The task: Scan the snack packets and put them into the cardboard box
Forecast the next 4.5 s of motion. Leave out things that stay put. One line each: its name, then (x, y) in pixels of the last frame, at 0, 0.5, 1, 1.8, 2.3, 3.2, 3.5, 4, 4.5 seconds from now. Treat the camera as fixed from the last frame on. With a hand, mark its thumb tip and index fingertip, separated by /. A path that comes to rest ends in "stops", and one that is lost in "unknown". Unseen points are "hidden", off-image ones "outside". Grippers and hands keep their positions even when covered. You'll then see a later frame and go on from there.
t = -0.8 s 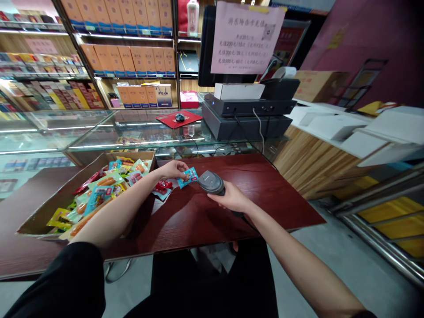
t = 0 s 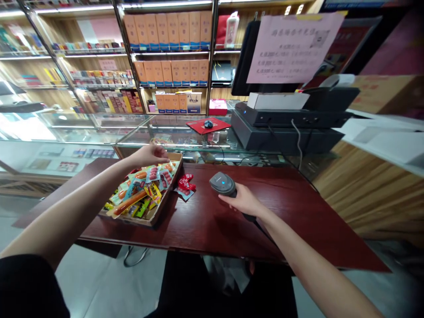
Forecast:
gray barcode scanner: (224, 185) (234, 189) (237, 193) (233, 197) (233, 196) (222, 192) (228, 194) (232, 196) (231, 196)
red snack packet: (186, 184) (191, 186) (205, 184) (211, 181) (210, 180) (159, 164) hidden hidden hidden
blue packet of mini sausages: (185, 193) (185, 193) (185, 193) (185, 193) (185, 193) (185, 193) (185, 193) (188, 193) (201, 184)
left hand: (169, 162)/(165, 161) (190, 193)/(195, 184) (204, 189)/(200, 183) (211, 182)/(207, 176) (211, 181)/(206, 175) (169, 158)/(163, 160) (198, 183)/(195, 177) (189, 196)/(191, 189) (201, 193)/(204, 186)
right hand: (220, 196)/(222, 193) (229, 200)/(229, 192) (233, 204)/(234, 198) (229, 207)/(229, 201) (228, 207)/(229, 201) (219, 204)/(220, 199) (225, 206)/(227, 201) (229, 208)/(230, 202) (229, 207)/(230, 203)

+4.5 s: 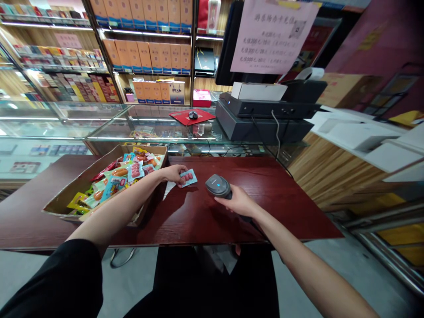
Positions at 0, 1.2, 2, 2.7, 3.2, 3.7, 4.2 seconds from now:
gray barcode scanner: (219, 187) (218, 185) (213, 184) (208, 181) (207, 182) (178, 180) (199, 189)
blue packet of mini sausages: (187, 178) (189, 178) (189, 185) (191, 179) (181, 163) hidden hidden
left hand: (188, 186)/(191, 179) (191, 181)/(189, 175) (183, 186)/(186, 177) (188, 177)/(192, 171) (179, 161)/(180, 157) (162, 188)/(154, 167) (205, 191)/(205, 189)
right hand: (217, 198)/(218, 194) (215, 196)/(217, 192) (210, 196)/(211, 190) (205, 192)/(203, 182) (202, 193)/(202, 188) (170, 198)/(171, 187) (236, 128)/(223, 112)

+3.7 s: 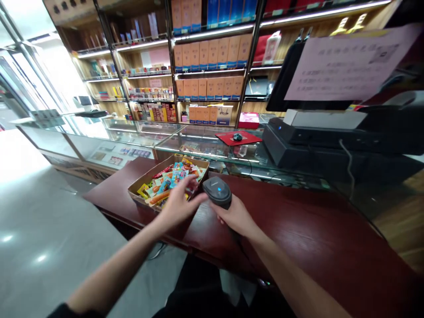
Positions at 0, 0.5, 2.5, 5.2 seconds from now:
gray barcode scanner: (218, 192) (236, 205) hidden (199, 206)
shallow cardboard box: (168, 182) (168, 182) (273, 169) (205, 191)
left hand: (206, 194)/(201, 177) (243, 207)/(241, 207) unknown
right hand: (209, 204)/(211, 196) (276, 158)/(267, 146) (329, 163)/(350, 148) (218, 221)/(229, 227)

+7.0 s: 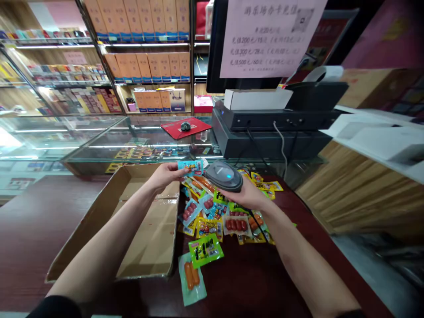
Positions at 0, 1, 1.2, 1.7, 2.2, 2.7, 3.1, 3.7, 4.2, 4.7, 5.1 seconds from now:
gray barcode scanner: (224, 177) (219, 181) (229, 177) (262, 170) (266, 175) (233, 180) (231, 180) (230, 180) (251, 173) (258, 174) (249, 176)
blue snack packet: (191, 167) (173, 169) (146, 176) (141, 261) stops
green snack packet: (221, 196) (221, 196) (221, 196) (221, 196) (220, 188) (205, 164) (205, 164) (146, 168) (126, 203) stops
long yellow sausage packet: (203, 185) (203, 185) (203, 185) (203, 185) (203, 185) (203, 185) (203, 185) (203, 185) (203, 185) (212, 191) (195, 179)
left hand: (190, 170)/(191, 171) (175, 171)/(172, 168) (147, 172)/(144, 170) (212, 183)/(206, 179) (223, 190)/(215, 184) (206, 166)/(198, 164) (206, 165)/(197, 163) (149, 169)/(141, 167) (195, 178)/(191, 176) (208, 190)/(213, 188) (204, 181)/(202, 178)
right hand: (218, 192)/(215, 185) (213, 198)/(211, 190) (219, 193)/(222, 192) (252, 190)/(252, 189) (260, 196)/(248, 181) (232, 198)/(223, 181) (230, 197)/(222, 181) (224, 195)/(230, 199) (243, 190)/(243, 192) (250, 192)/(255, 197) (243, 195)/(242, 194)

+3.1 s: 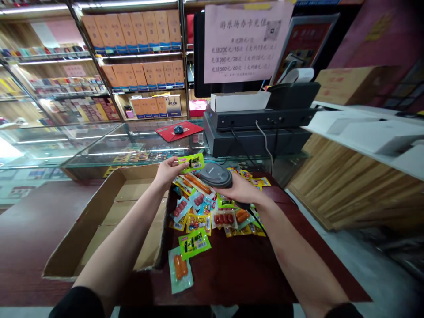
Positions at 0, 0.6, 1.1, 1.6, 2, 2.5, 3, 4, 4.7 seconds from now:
gray barcode scanner: (214, 176) (212, 175) (229, 167) (234, 168) (227, 170) (217, 177) (212, 179) (238, 173) (226, 177)
green snack packet: (192, 163) (139, 168) (118, 201) stops
long yellow sausage packet: (197, 184) (197, 184) (197, 184) (202, 189) (183, 176) (182, 183) (175, 180) (118, 214) (118, 214)
left hand: (191, 163)/(184, 162) (138, 168)/(132, 167) (182, 175)/(179, 174) (197, 187)/(203, 185) (189, 177)/(189, 175) (185, 183)/(185, 180) (178, 180)/(177, 176) (189, 177)/(189, 170) (192, 176)/(190, 170)
right hand: (212, 191)/(207, 177) (207, 189)/(213, 193) (222, 183)/(224, 185) (227, 184)/(233, 188) (222, 187)/(222, 187) (212, 194)/(214, 191) (208, 197)/(207, 190) (235, 191)/(228, 186) (223, 194)/(219, 190)

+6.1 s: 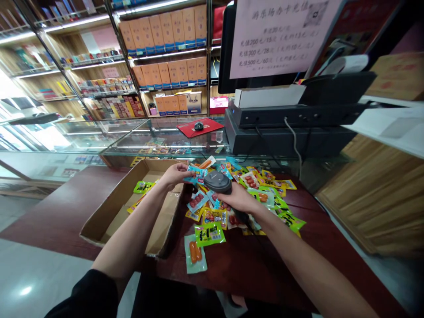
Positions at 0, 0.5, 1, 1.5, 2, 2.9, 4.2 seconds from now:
gray barcode scanner: (218, 183) (217, 183) (250, 174) (253, 176) (218, 188) (196, 195) (233, 229)
blue packet of mini sausages: (197, 175) (137, 219) stops
blue packet of mini sausages: hidden hidden (223, 170) (222, 170) (195, 174) (172, 170) (152, 195)
left hand: (198, 173)/(189, 171) (152, 167)/(146, 167) (216, 174)/(212, 169) (217, 172)/(218, 171) (197, 175)/(197, 173) (171, 172)/(172, 169) (208, 229)/(206, 220)
right hand: (214, 197)/(216, 197) (212, 197)/(214, 197) (240, 184)/(244, 188) (243, 187)/(248, 192) (210, 200)/(214, 201) (187, 208)/(192, 213) (217, 234)/(222, 243)

